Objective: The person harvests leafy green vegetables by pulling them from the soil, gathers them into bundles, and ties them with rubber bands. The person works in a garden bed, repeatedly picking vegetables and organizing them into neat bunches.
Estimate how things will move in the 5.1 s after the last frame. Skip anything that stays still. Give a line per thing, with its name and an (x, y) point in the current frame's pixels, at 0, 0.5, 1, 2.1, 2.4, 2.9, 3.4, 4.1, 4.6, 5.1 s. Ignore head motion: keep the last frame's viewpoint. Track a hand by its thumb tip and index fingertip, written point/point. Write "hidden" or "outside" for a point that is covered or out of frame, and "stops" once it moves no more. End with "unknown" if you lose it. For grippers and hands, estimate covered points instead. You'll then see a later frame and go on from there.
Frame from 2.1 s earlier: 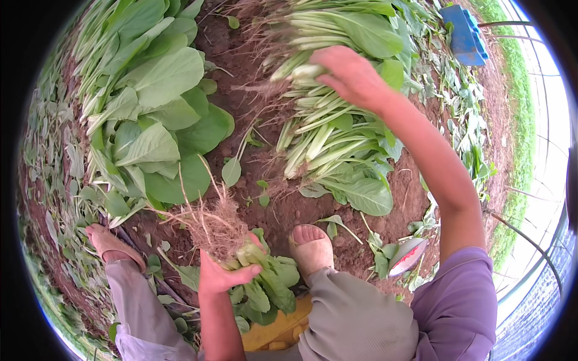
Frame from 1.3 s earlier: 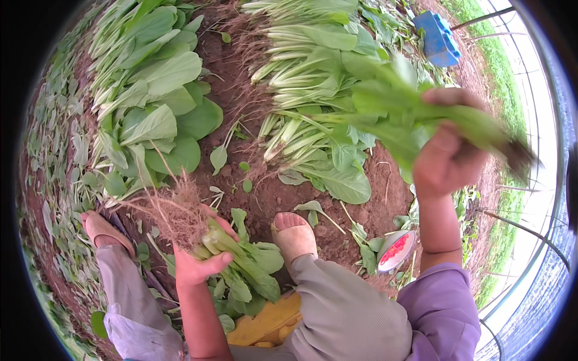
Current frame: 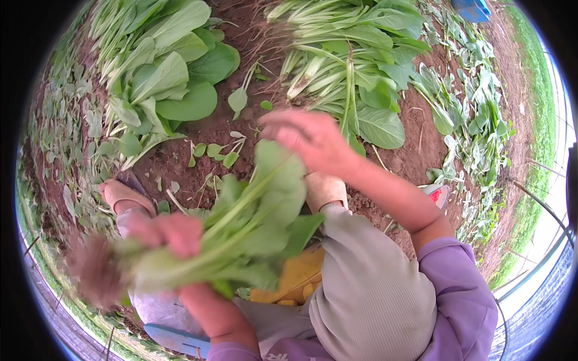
bunch of leafy greens with roots: (203, 244) (233, 194) (234, 182) (252, 179) (204, 229) (239, 202) (231, 208) (230, 187) (232, 189) (234, 198)
small thin leafy plant: (350, 104) (345, 120) (253, 167) hidden hidden hidden hidden hidden hidden hidden
leafy green plant with thick stem: hidden hidden hidden hidden hidden (358, 43) (382, 31) (282, 127) (252, 145) (249, 170)
left hand: (171, 296)/(148, 240) (210, 178)/(203, 148) (220, 156)/(214, 134) (243, 173)/(226, 140) (185, 266)/(169, 188) (239, 218)/(227, 159) (227, 228)/(229, 173) (219, 190)/(209, 149) (223, 185)/(204, 147) (225, 205)/(204, 156)
right hand: (276, 136)/(267, 118) (338, 83)/(342, 77) (230, 140)/(229, 133) (235, 117)/(245, 116) (323, 79)/(322, 71) (329, 61)/(320, 46) (374, 30)/(366, 16) (219, 146)/(216, 118) (223, 150)/(219, 125) (218, 171)/(203, 149)

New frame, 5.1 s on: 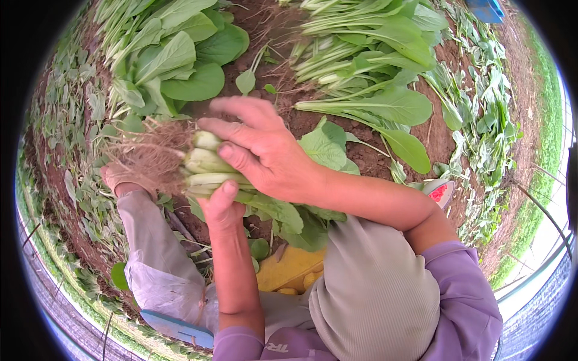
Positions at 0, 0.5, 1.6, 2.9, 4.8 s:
bunch of leafy greens with roots: (239, 179) (237, 183) (234, 161) (227, 201) (233, 178)
long-stalked leafy green plant: (370, 113) (371, 114) (316, 107) hidden hidden
left hand: (230, 185)/(209, 134) (197, 192)/(193, 143) (229, 143)/(209, 117) (161, 245)/(146, 166) (212, 205)/(200, 144)
right hand: (224, 149)/(209, 126) (320, 113)/(322, 104) (239, 110)/(234, 77) (337, 96)/(337, 92) (211, 142)/(198, 121)

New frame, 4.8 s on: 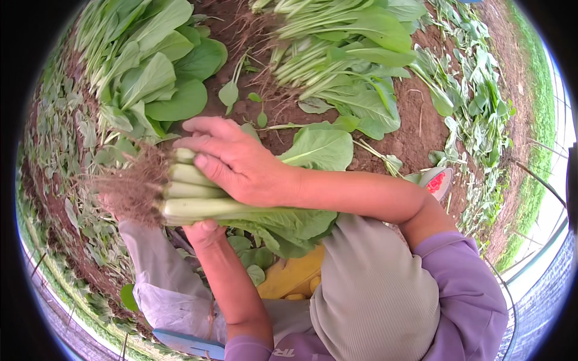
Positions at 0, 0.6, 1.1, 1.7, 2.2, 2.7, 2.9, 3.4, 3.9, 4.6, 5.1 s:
bunch of leafy greens with roots: (226, 194) (233, 204) (231, 207) (222, 200) (226, 191) (233, 198) (233, 200) (213, 226) (220, 227) stops
leafy green plant with roots: (348, 95) (356, 94) (391, 75) (240, 144) (216, 162) (289, 149) hidden hidden hidden hidden hidden
handful of small leafy plants: hidden hidden hidden hidden hidden hidden hidden (357, 90) (366, 123) (344, 82) (352, 95)
left hand: (208, 222)/(192, 162) (201, 246)/(202, 173) (205, 256)/(202, 177) (215, 235)/(205, 154) (219, 219)/(205, 166) (211, 225)/(196, 167) (200, 238)/(193, 163) (174, 275)/(169, 204) (180, 270)/(181, 199) (158, 232)/(184, 199) (152, 228)/(182, 204)
right hand: (199, 162)/(185, 141) (321, 98)/(316, 93) (382, 82)/(370, 61) (234, 136)/(225, 120) (208, 148)/(202, 135) (208, 157)/(194, 144) (270, 121)/(262, 105) (330, 90)/(324, 78) (350, 123)/(347, 118) (322, 78)/(314, 73) (347, 97)/(343, 93)

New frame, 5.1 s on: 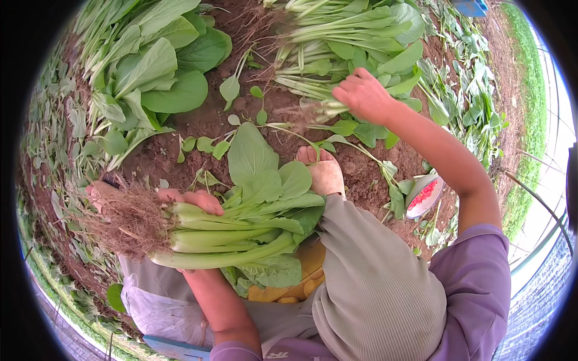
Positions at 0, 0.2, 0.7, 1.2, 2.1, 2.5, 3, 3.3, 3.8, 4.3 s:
bunch of leafy greens with roots: (215, 230) (217, 230) (221, 232) (226, 231) (215, 223) (207, 199) (220, 193) (226, 189) (228, 183) (219, 189)
handful of small leafy plants: (361, 99) (367, 99) (417, 139) (407, 153) stops
leafy green plant with roots: hidden hidden hidden hidden (356, 79) (236, 148) (242, 151) (251, 149) hidden hidden
leafy green plant with roots: hidden hidden hidden hidden hidden hidden hidden (349, 74) (339, 76) (294, 83)
left hand: (143, 230)/(176, 205) (144, 229)/(179, 207) (194, 287)/(180, 203) (159, 247)/(188, 203) (152, 226)/(179, 190) (191, 230)/(197, 157) (198, 226)/(193, 168) (198, 234)/(196, 168) (187, 217)/(188, 146) (182, 225)/(184, 155)
right hand: (348, 100)/(344, 95) (347, 104)/(344, 99) (407, 162)/(396, 147) (374, 150)/(375, 139) (328, 83)/(332, 68) (203, 149)/(194, 131) (197, 148)/(191, 143) (199, 146)/(189, 136) (293, 80)/(292, 75) (274, 98)/(267, 79)

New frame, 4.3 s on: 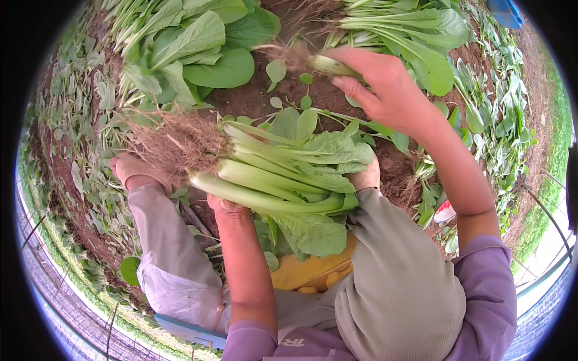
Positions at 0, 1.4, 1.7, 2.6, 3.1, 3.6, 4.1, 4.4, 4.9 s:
bunch of leafy greens with roots: (262, 170) (271, 167) (271, 170) (269, 175) (275, 171) (267, 168) stops
leafy green plant with roots: (352, 72) (288, 72) (291, 94) (296, 129) (335, 118) hidden hidden hidden hidden
leafy green plant with roots: hidden hidden hidden hidden (410, 35) (407, 34) (409, 48) (416, 46) (308, 115)
left hand: (220, 203)/(226, 131) (217, 171)/(253, 131) (210, 146)/(236, 125) (228, 188)/(238, 140) (226, 198)/(235, 147) (200, 189)/(237, 131) (201, 166)/(233, 133) (205, 182)/(238, 132) (221, 190)/(240, 133)
right hand: (331, 84)/(325, 64) (257, 87)/(248, 74) (265, 114)/(250, 103) (243, 123)/(235, 115) (247, 118)/(239, 122) (367, 29)/(362, 24) (370, 33)/(369, 24) (384, 29)/(392, 22) (251, 111)/(242, 100)

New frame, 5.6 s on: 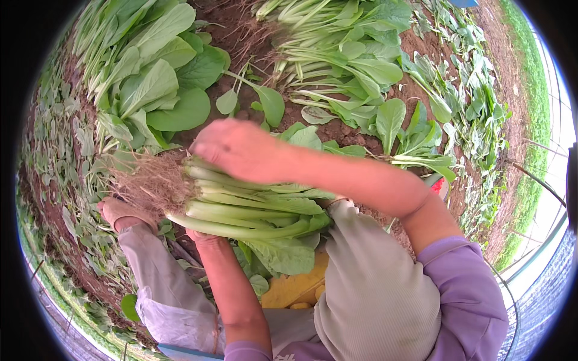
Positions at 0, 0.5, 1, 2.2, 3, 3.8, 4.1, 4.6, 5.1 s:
bunch of leafy greens with roots: (235, 203) (235, 196) (231, 206) (241, 201) (243, 200) (246, 197) (244, 192) (248, 183) (259, 169)
slender leafy green plant: hidden (344, 54) (376, 88) (368, 109) stops
broad-leaved green plant: hidden hidden hidden hidden (356, 46) (371, 35) (358, 34) (355, 26) (364, 19)
left hand: (190, 233)/(203, 171) (172, 216)/(207, 162) (175, 230)/(201, 174) (176, 213)/(214, 169) (178, 213)/(222, 169) (178, 192)/(227, 164) (180, 213)/(225, 159) (178, 206)/(221, 151) (184, 184)/(227, 139)
right hand: (203, 148)/(207, 142) (314, 55)/(302, 42) (339, 90)/(333, 81) (341, 58)/(336, 52) (317, 50)/(310, 45) (315, 25)/(313, 19) (304, 22)/(305, 16) (300, 24)/(290, 19) (310, 21)/(306, 17)

